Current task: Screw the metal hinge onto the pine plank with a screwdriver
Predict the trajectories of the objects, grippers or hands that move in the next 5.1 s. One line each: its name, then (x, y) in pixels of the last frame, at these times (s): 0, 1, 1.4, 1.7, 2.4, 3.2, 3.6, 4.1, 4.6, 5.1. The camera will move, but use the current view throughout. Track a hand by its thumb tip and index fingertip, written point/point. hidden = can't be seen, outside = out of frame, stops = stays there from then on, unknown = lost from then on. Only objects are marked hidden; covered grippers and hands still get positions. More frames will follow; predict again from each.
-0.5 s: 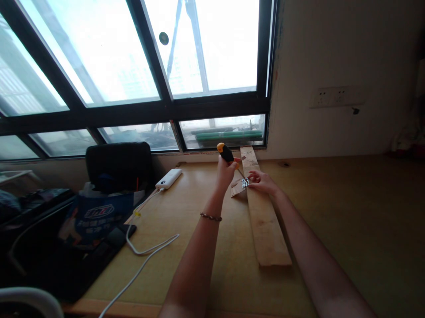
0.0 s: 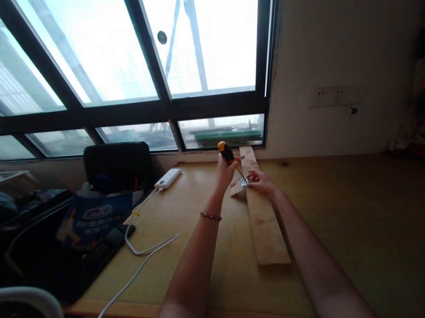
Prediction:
black and yellow screwdriver: (230, 157) (242, 158) (242, 159) (249, 157) (241, 158) (247, 159) (247, 160) (220, 143) (228, 212) (245, 221)
left hand: (237, 162)/(232, 157) (248, 167)/(243, 160) (248, 168)/(244, 161) (251, 168)/(250, 162) (248, 165)/(244, 160) (252, 169)/(249, 159) (252, 169)/(250, 158) (236, 150)/(232, 139) (228, 210)/(234, 207) (239, 215)/(248, 212)
right hand: (248, 185)/(247, 173) (248, 185)/(247, 173) (248, 185)/(247, 173) (249, 186)/(247, 173) (249, 185)/(247, 173) (248, 185)/(247, 174) (248, 185)/(247, 173) (248, 185)/(247, 173) (255, 177)/(255, 173) (259, 218)/(255, 210)

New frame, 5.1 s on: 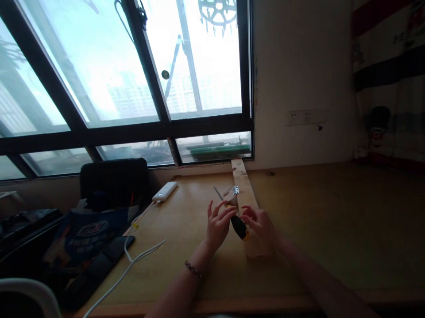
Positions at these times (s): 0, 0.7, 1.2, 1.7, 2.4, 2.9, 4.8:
black and yellow screwdriver: (235, 220) (263, 200) (277, 206) (278, 206) (278, 206) (278, 206) (282, 212)
left hand: (230, 216)/(238, 213) (232, 214)/(234, 204) (233, 216)/(233, 220) (230, 214)/(231, 220) (229, 215)/(227, 221) (225, 211)/(225, 213) (236, 197)/(234, 191)
right hand: (245, 215)/(243, 210) (260, 203)/(263, 195) (276, 210)/(279, 206) (276, 211)/(280, 208) (277, 209)/(281, 207) (276, 207)/(280, 204) (240, 203)/(239, 190)

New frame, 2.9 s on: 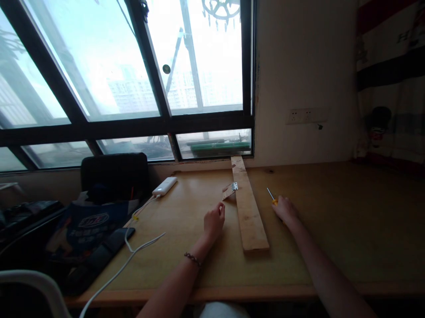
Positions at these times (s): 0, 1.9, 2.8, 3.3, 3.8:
small hinged wooden flap: (228, 192) (225, 188) (227, 181) (238, 179) (242, 180)
left hand: (223, 207)/(223, 208) (234, 193)/(233, 187) (236, 192)/(230, 183) (238, 191)/(235, 184) (242, 192)/(239, 185)
right hand: (273, 204)/(277, 201) (237, 199)/(237, 186) (240, 197)/(240, 184) (243, 195)/(244, 180) (246, 192)/(249, 183)

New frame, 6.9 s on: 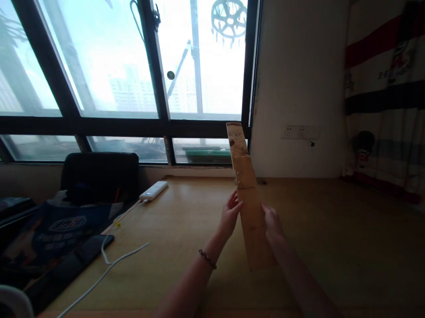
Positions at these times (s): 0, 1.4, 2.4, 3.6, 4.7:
black and yellow screwdriver: (270, 221) (270, 221) (270, 221) (270, 221) (280, 217)
long pine plank with metal hinge: (249, 196) (302, 175) stops
small hinged wooden flap: (245, 173) (299, 163) (295, 161) (281, 170) (281, 170)
left hand: (242, 202)/(239, 190) (308, 204)/(298, 184) (303, 192)/(304, 180) (213, 221)/(216, 211) (224, 224)/(228, 214)
right hand: (260, 201)/(255, 203) (311, 188)/(308, 192) (302, 166)/(300, 162) (299, 205)/(316, 197) (281, 229)/(276, 220)

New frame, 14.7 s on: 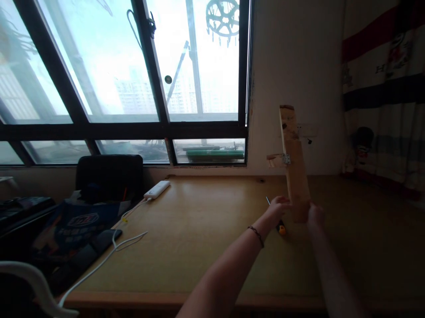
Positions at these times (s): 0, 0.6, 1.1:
long pine plank with metal hinge: (295, 164) (237, 205) (226, 212)
small hinged wooden flap: (275, 161) (216, 195) (206, 202)
left hand: (294, 207)/(288, 198) (239, 228)/(242, 217) (228, 227)/(231, 219)
right hand: (310, 202)/(307, 203) (256, 231)/(252, 235) (242, 230)/(239, 234)

